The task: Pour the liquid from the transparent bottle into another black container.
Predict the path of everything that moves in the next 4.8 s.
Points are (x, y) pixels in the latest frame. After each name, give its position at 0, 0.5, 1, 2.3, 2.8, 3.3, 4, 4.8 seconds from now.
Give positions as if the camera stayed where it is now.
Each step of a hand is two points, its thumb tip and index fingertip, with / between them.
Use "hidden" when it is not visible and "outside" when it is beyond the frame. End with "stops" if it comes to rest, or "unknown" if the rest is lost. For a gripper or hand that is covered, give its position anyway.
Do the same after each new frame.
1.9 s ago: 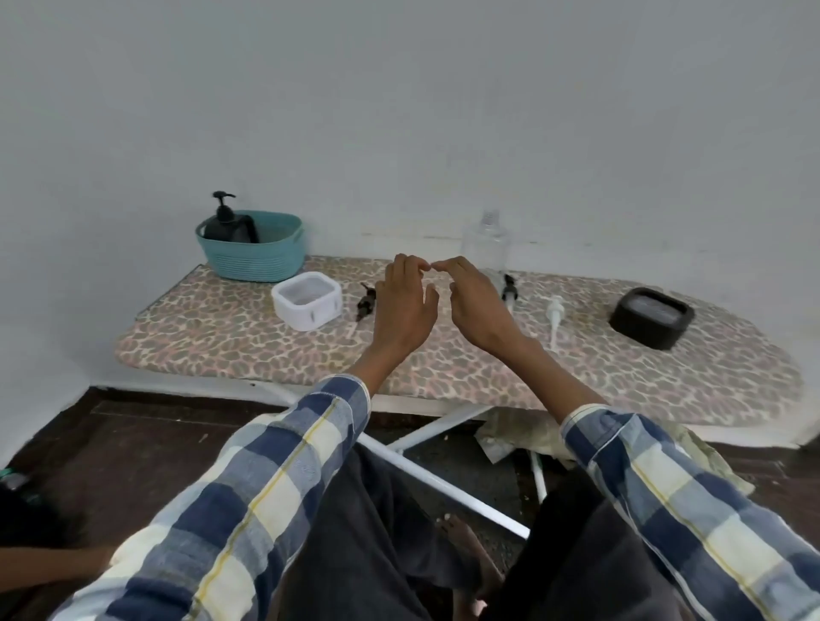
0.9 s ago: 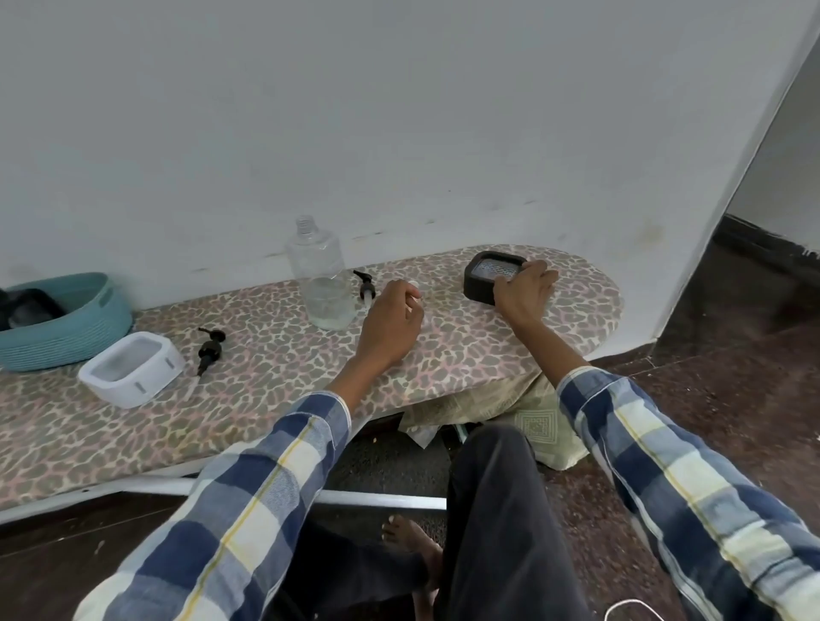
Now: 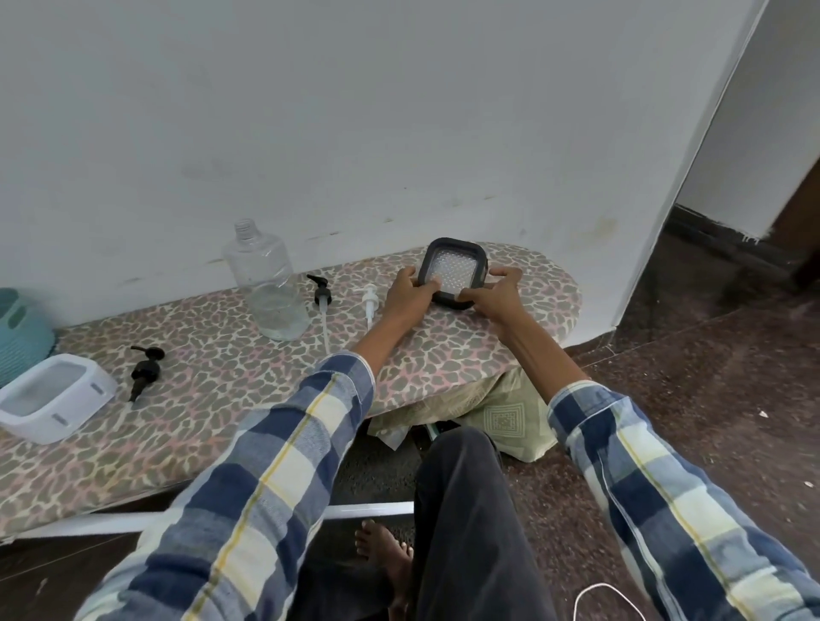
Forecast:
black square dispenser container: (452, 271) (399, 286) (233, 344) (162, 341) (178, 337) (204, 339) stops
transparent plastic bottle: (268, 282) (268, 282) (268, 282) (238, 297) (251, 276) (276, 287) (291, 290) (293, 285)
left hand: (437, 278)/(414, 266) (392, 279)/(368, 252) (240, 332)/(221, 336) (191, 336)/(151, 327) (201, 338)/(161, 314) (220, 348)/(191, 320) (215, 339)/(174, 302) (215, 338)/(169, 300)
right hand: (458, 301)/(492, 277) (398, 317)/(415, 303) (269, 346)/(283, 325) (231, 329)/(257, 283) (272, 314)/(255, 258) (299, 315)/(277, 263) (320, 311)/(289, 261) (325, 302)/(287, 256)

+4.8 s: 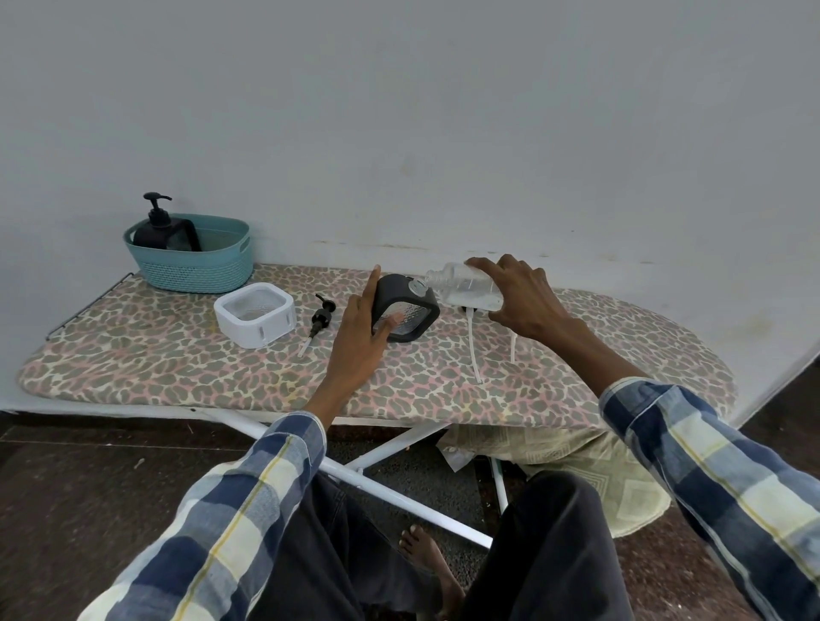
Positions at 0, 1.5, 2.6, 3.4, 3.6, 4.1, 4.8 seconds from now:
right hand: (490, 310)/(473, 261) (504, 295)/(473, 250) stops

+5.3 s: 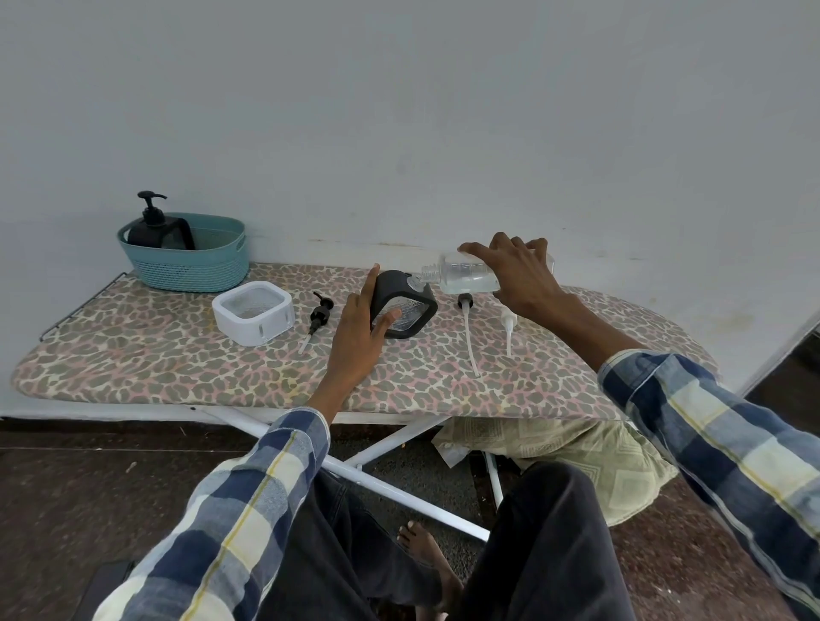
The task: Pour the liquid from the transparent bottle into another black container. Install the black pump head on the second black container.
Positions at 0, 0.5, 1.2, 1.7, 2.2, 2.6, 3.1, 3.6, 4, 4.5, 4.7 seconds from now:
black pump head with short tube: (319, 315) (319, 315) (319, 315) (319, 315) (319, 315) (319, 315) (319, 315) (321, 311) (323, 309) (371, 233) (394, 239)
left hand: (394, 306)/(374, 266) (394, 306)/(374, 266) (394, 305)/(373, 266) (394, 306)/(373, 268) (384, 308)/(366, 290) (384, 308)/(366, 297) (385, 309)/(368, 299) (344, 286)/(343, 296) (319, 324)/(325, 311) (364, 235)/(354, 219) (384, 243)/(371, 225)
right hand: (505, 285)/(467, 247) (504, 287)/(467, 246) (507, 286)/(467, 247) (504, 286)/(467, 246) (449, 296)/(474, 253) (432, 280)/(465, 252) (425, 290)/(460, 264) (473, 279)/(490, 276) (442, 295)/(440, 288) (398, 248)/(398, 240) (393, 243)/(394, 232)

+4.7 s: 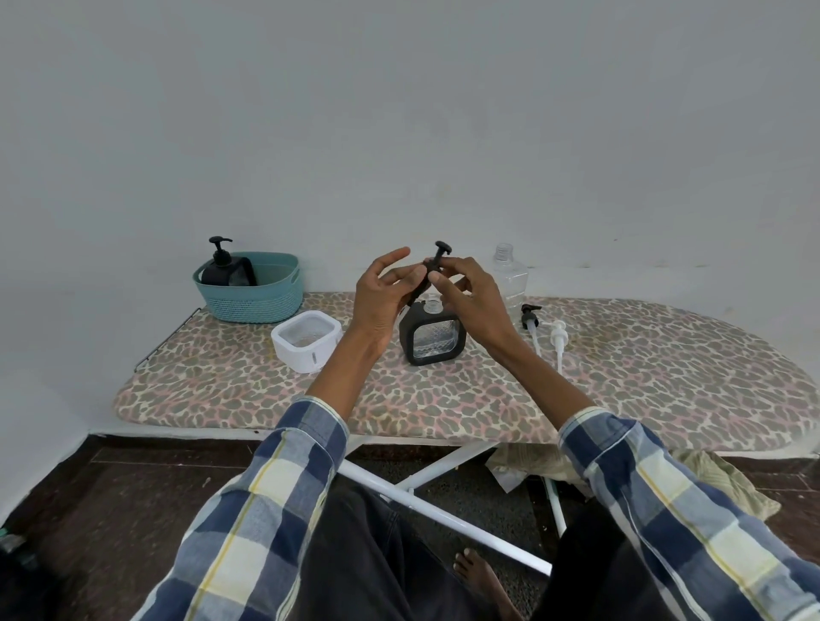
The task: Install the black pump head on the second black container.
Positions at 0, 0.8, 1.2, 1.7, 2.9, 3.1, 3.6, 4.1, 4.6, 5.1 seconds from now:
black pump head with short tube: (433, 266) (467, 249) (451, 269) (435, 293) (435, 298) stops
left hand: (424, 272)/(411, 254) (430, 326)/(418, 304) (433, 322)/(419, 306) (443, 314)/(430, 301) (438, 325)/(430, 303) (437, 326)/(428, 303) stops
right hand: (432, 271)/(433, 260) (465, 253)/(465, 243) (451, 274)/(453, 263) (438, 304)/(433, 290) (433, 307)/(436, 294) (428, 309)/(443, 302) (432, 307)/(438, 297) (430, 307)/(435, 292) (432, 308)/(436, 295) (425, 307)/(438, 299)

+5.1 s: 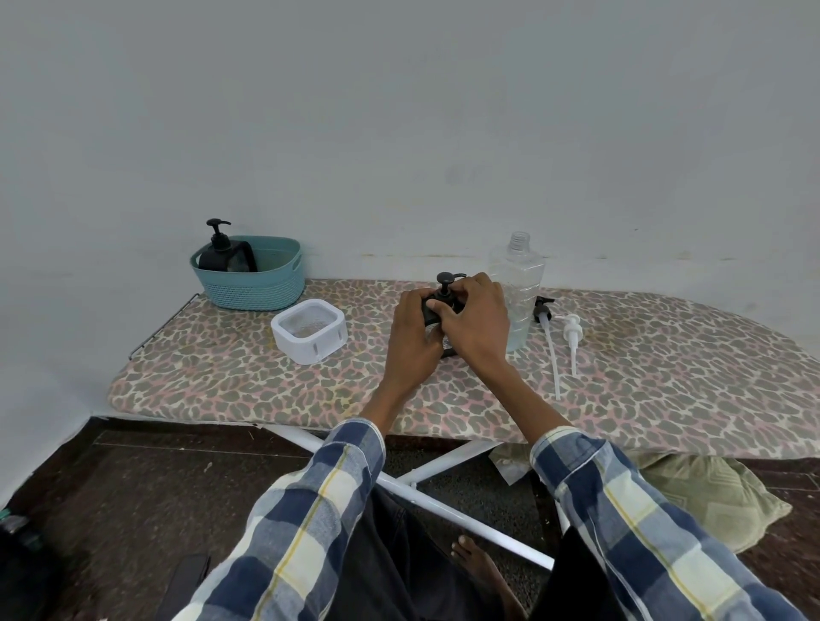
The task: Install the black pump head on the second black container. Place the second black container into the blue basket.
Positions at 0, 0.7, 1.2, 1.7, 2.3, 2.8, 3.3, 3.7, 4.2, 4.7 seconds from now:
black square dispenser container: (446, 325) (446, 325) (448, 323) (447, 322) (403, 289) (316, 256) (263, 232) (253, 249) (250, 260) (251, 261)
black pump head with short tube: (445, 292) (445, 293) (447, 296) (446, 293) (410, 263) (324, 225) (265, 196) (250, 227) (243, 241) (243, 240)
left hand: (439, 321)/(437, 300) (443, 323)/(435, 301) (450, 329)/(433, 303) (446, 327)/(429, 301) (413, 308)/(381, 292) (323, 286)/(292, 255) (229, 299)/(208, 285) (236, 298)/(207, 269) (244, 305)/(212, 268) (245, 307)/(210, 272)
right hand: (433, 299)/(447, 290) (436, 299)/(447, 294) (439, 290)/(447, 278) (439, 299)/(469, 301) (383, 295)/(420, 265) (297, 271)/(331, 234) (241, 233)/(277, 206) (232, 265)/(259, 249) (235, 273)/(244, 263) (281, 263)/(282, 248)

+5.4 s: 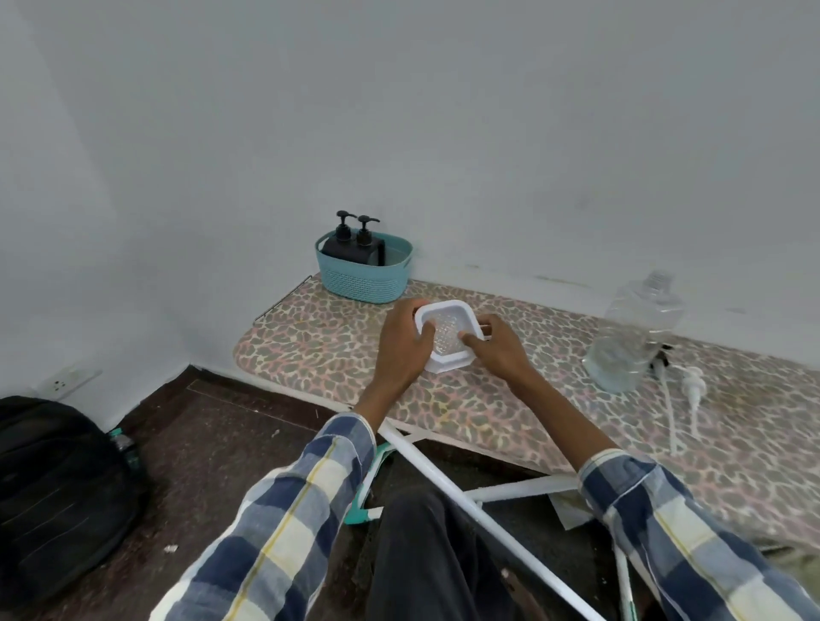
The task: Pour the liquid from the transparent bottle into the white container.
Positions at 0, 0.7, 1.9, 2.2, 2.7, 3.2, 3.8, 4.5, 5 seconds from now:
transparent plastic bottle: (633, 334) (633, 334) (635, 332) (635, 327) (632, 314) (643, 324) (658, 325) stops
white square dispenser container: (448, 335) (585, 356) (551, 345) (541, 341) (557, 327) (560, 329) stops
left hand: (426, 323)/(427, 307) (598, 360)/(566, 323) (558, 367)/(528, 332) (546, 352)/(518, 323) (557, 328)/(540, 301) (558, 326)/(543, 295) stops
right hand: (460, 331)/(471, 322) (605, 367)/(625, 344) (609, 354)/(643, 348) (622, 353)/(651, 332) (646, 350)/(671, 305) (664, 358)/(690, 313) (668, 358)/(703, 314) (673, 357)/(708, 311) (679, 357)/(706, 309)

